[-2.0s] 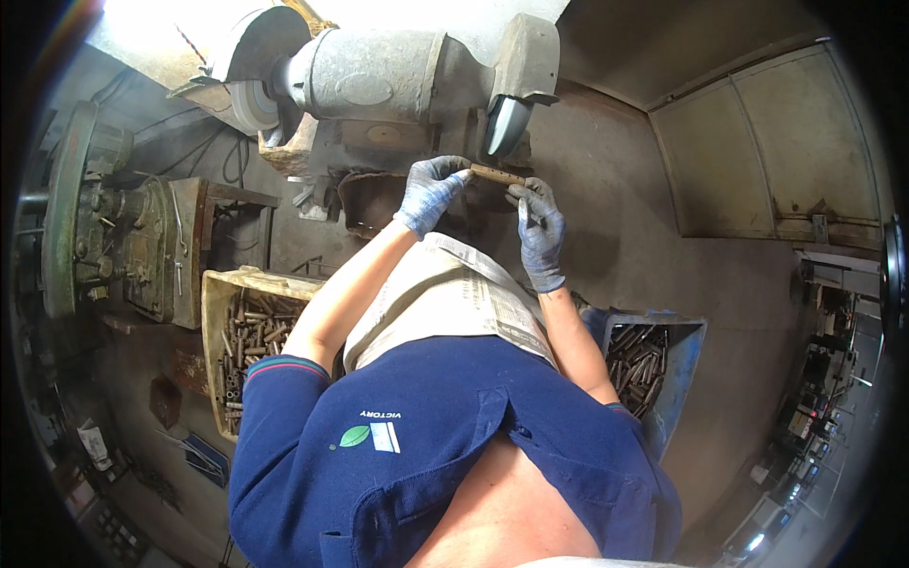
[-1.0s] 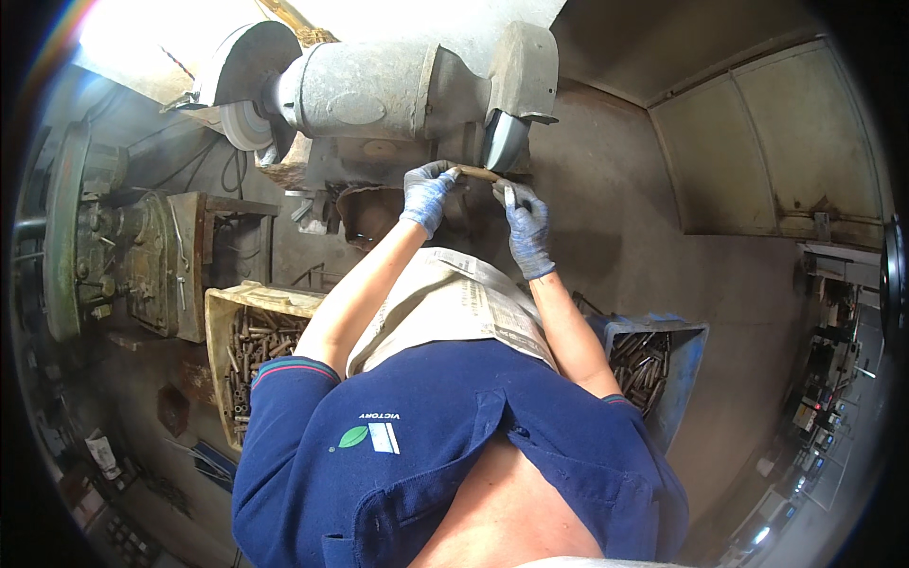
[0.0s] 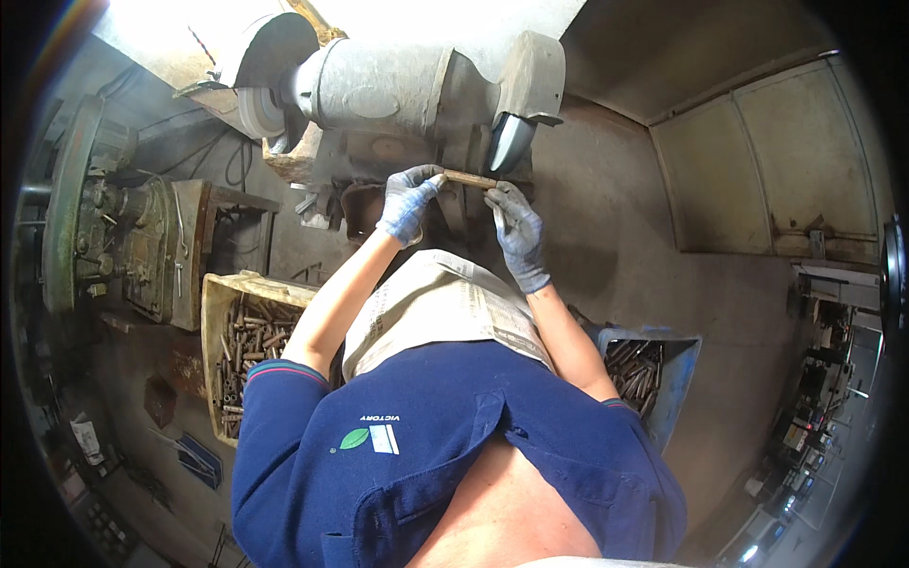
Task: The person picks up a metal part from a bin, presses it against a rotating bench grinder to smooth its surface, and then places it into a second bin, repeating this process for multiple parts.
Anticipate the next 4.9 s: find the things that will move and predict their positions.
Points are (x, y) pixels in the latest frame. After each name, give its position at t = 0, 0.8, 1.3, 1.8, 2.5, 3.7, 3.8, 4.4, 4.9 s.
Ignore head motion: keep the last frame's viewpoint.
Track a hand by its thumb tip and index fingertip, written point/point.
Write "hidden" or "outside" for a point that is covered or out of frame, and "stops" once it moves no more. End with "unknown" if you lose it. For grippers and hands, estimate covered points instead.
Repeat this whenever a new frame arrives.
short brown metal tube with holes: (470, 179) (496, 196) (497, 193) (501, 189) (495, 178) (472, 169) (472, 172) (506, 206) (592, 341)
left hand: (441, 176)/(445, 174) (465, 183)/(469, 189) (468, 184)/(470, 184) (471, 184)/(473, 181) (476, 174)/(478, 173) (449, 167)/(451, 165) (449, 170)/(451, 167) (472, 209)/(475, 203) (498, 266)/(500, 267)
right hand: (495, 207)/(492, 192) (521, 231)/(518, 212) (524, 226)/(518, 211) (526, 217)/(522, 202) (524, 195)/(517, 189) (499, 193)/(491, 186) (500, 197)/(492, 188) (529, 246)/(529, 222) (642, 358)/(621, 348)

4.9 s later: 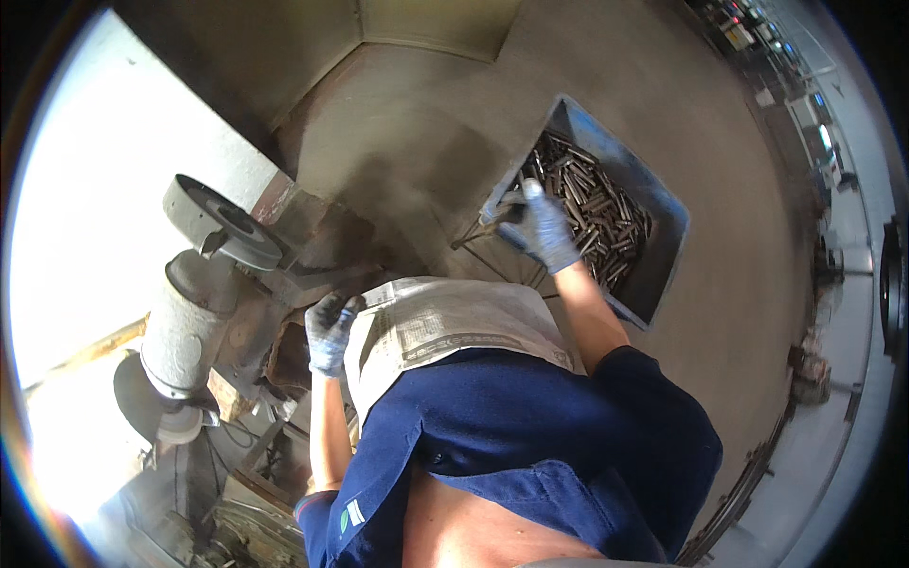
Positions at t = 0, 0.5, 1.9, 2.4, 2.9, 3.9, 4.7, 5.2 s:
short brown metal tube with holes: hidden hidden hidden hidden (361, 512) (297, 310) (301, 249) (290, 263)
left hand: (356, 301)/(359, 298) (341, 327)/(345, 332) (390, 498)/(389, 499) (395, 497)/(394, 497) (367, 505)/(373, 505) (286, 337)/(296, 329) (293, 266)/(293, 261) (282, 277)/(283, 274)
right hand: (527, 184)/(508, 199) (547, 198)/(546, 195) (377, 285)/(371, 283) (374, 290)/(370, 286) (372, 292)/(367, 289) (317, 295)/(310, 299) (326, 236)/(317, 236) (311, 245)/(307, 247)

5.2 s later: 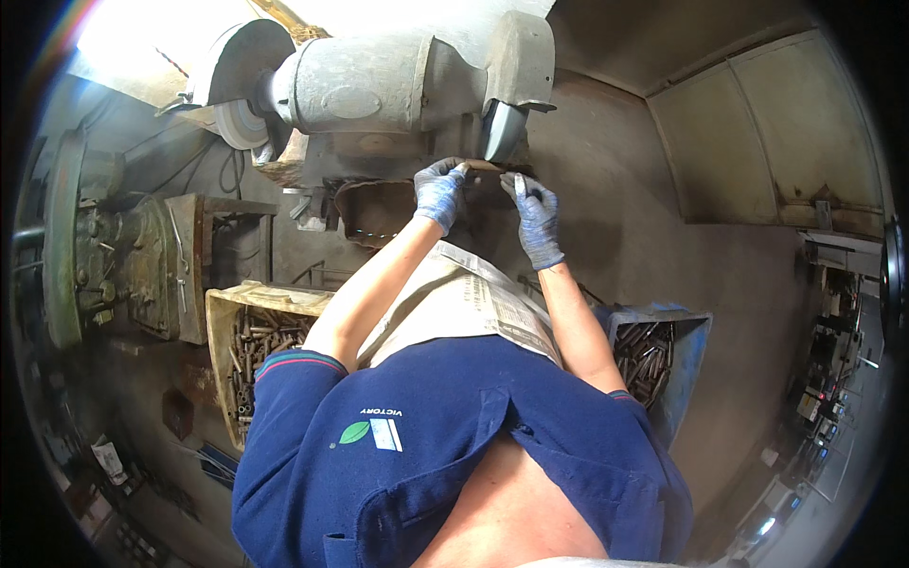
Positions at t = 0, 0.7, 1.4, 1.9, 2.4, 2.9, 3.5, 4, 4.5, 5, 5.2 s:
short brown metal tube with holes: (486, 166) (497, 167) (470, 178) (485, 192) (493, 172) (478, 165) (495, 166) (477, 168) (548, 209) hidden hidden
left hand: (468, 164)/(471, 164) (477, 161)/(478, 161) (439, 181)/(442, 175) (454, 175)/(457, 182) (470, 170)/(473, 170) (461, 160)/(463, 161) (476, 159)/(477, 161) (452, 168)/(455, 165) (512, 206)/(512, 193) (454, 226)/(454, 229) (394, 225)/(396, 228)
right hand: (517, 181)/(509, 176) (528, 176)/(516, 183) (494, 215)/(493, 193) (505, 235)/(508, 208) (518, 198)/(517, 185) (503, 185)/(501, 178) (522, 182)/(514, 179) (503, 195)/(500, 181) (559, 256)/(569, 233) (654, 382)/(657, 380) (633, 315)/(632, 308)

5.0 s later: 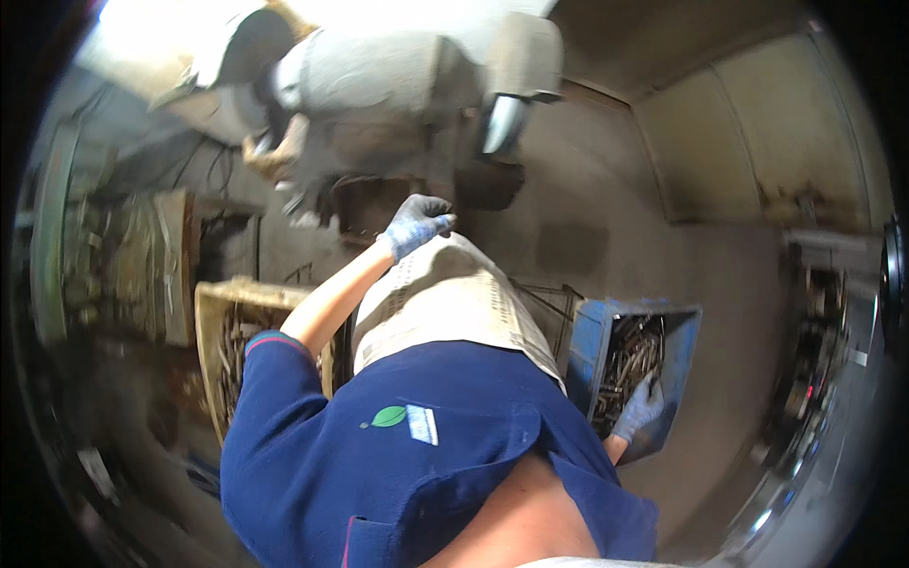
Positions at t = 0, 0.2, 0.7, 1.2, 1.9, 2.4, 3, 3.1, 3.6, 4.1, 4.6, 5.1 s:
short brown metal tube with holes: hidden hidden hidden hidden hidden (310, 273) (455, 214) (466, 201) (491, 170) (495, 161) (489, 162) (469, 156)
left hand: (453, 218)/(452, 222) (394, 216)/(395, 220) (259, 346)/(257, 341) (281, 341)/(274, 333) (281, 348)/(277, 350) (305, 279)/(318, 272) (435, 212)/(439, 219) (434, 198)/(438, 200) (468, 167)/(470, 164) (477, 157)/(480, 158) (471, 156)/(473, 156) (449, 152)/(451, 152)
right hand: (650, 372)/(651, 371) (628, 305)/(626, 299) (519, 233)/(516, 224) (517, 235)/(513, 228) (515, 239)/(511, 235) (416, 260)/(402, 245) (474, 232)/(469, 221) (494, 222)/(490, 211) (514, 196)/(514, 184) (519, 186)/(517, 177) (511, 185)/(508, 177) (493, 177)/(489, 172)

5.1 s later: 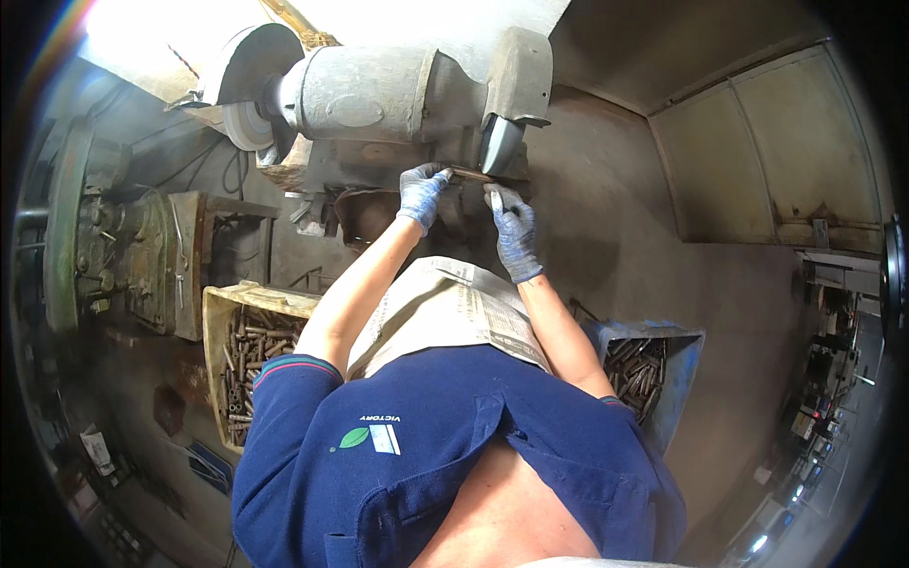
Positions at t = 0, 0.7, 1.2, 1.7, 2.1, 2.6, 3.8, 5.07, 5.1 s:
short brown metal tube with holes: (469, 175) (481, 210) (491, 195) (501, 183) (465, 173) (492, 179) (612, 284) hidden hidden
left hand: (449, 170)/(452, 170) (447, 189)/(448, 198) (466, 192)/(467, 191) (480, 178)/(484, 178) (448, 170)/(451, 170) (470, 172)/(474, 173) (480, 237)/(483, 231) (277, 329)/(277, 325) (278, 329)/(277, 326)
right hand: (491, 196)/(488, 191) (493, 260)/(500, 227) (513, 224)/(514, 210) (525, 201)/(521, 195) (494, 195)/(488, 187) (516, 196)/(508, 191) (601, 326)/(618, 309) (537, 257)/(535, 245) (539, 259)/(537, 248)

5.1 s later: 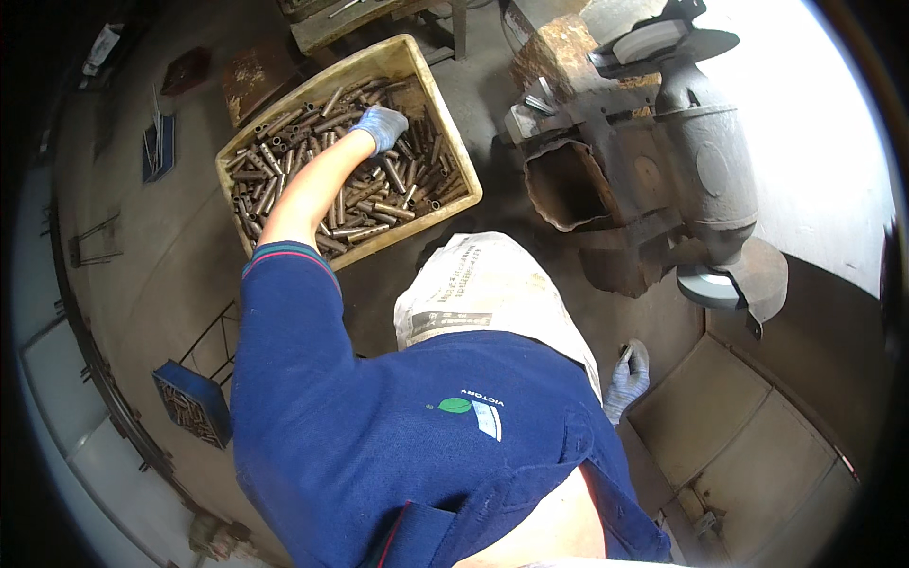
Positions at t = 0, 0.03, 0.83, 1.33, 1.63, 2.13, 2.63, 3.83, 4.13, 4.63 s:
short brown metal tube with holes: hidden hidden (445, 127) (656, 291) (662, 307) (663, 289) (667, 292) (658, 255) (660, 269) (673, 310)
left hand: (389, 134)/(392, 131) (389, 135)/(391, 132) (429, 123)/(434, 116) (646, 271)/(649, 265) (658, 283)/(658, 278) (659, 270)/(660, 269) (664, 276)/(665, 277) (653, 237)/(653, 238) (646, 246)/(648, 244) (674, 275)/(666, 279)
right hand: (627, 350)/(632, 342) (626, 352)/(630, 344) (623, 357)/(628, 352) (641, 316)/(660, 313) (654, 331)/(661, 325) (650, 316)/(658, 309) (661, 317)/(664, 311) (657, 285)/(656, 273) (651, 308)/(661, 295) (646, 352)/(668, 338)

